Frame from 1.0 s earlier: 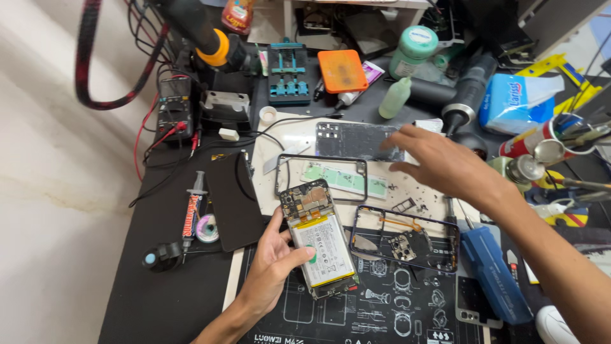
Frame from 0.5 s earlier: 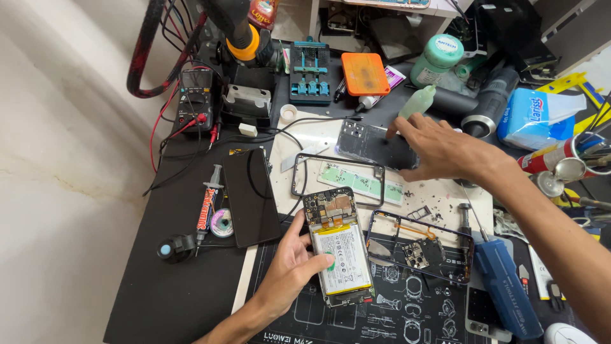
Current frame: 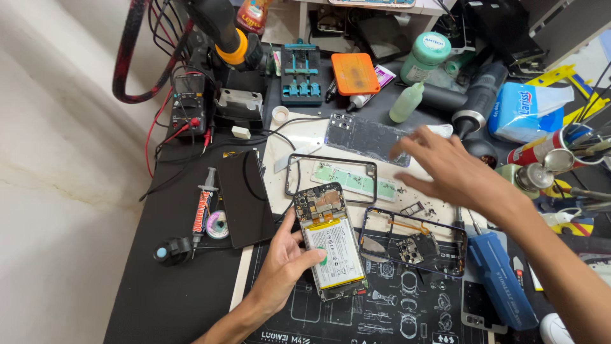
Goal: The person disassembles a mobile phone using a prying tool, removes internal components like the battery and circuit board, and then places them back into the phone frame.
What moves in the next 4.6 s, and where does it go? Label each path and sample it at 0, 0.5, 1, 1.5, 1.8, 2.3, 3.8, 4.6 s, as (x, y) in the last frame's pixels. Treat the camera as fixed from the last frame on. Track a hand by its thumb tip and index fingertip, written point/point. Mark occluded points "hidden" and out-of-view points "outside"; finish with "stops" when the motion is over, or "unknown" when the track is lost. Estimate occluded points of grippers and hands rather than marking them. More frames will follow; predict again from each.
opened phone body with battery: (330, 242) (347, 260) (367, 260) (359, 256) (346, 251) (334, 248) (346, 260) (343, 259)
blue phone mid-frame: (413, 242) (413, 242) (413, 242) (413, 242) (413, 242) (419, 217) (323, 295) (328, 289)
left hand: (322, 252)/(295, 206) (339, 269)/(337, 216) (362, 270)/(363, 220) (353, 265)/(340, 212) (340, 260)/(326, 211) (322, 254)/(317, 219) (335, 325)/(326, 247) (338, 318)/(320, 236)
right hand: (403, 180)/(399, 157) (459, 302)/(463, 278) (479, 316)/(482, 282) (484, 304)/(481, 261) (427, 281)/(429, 218) (444, 259)/(434, 248) (330, 298)/(335, 274) (340, 287)/(334, 263)

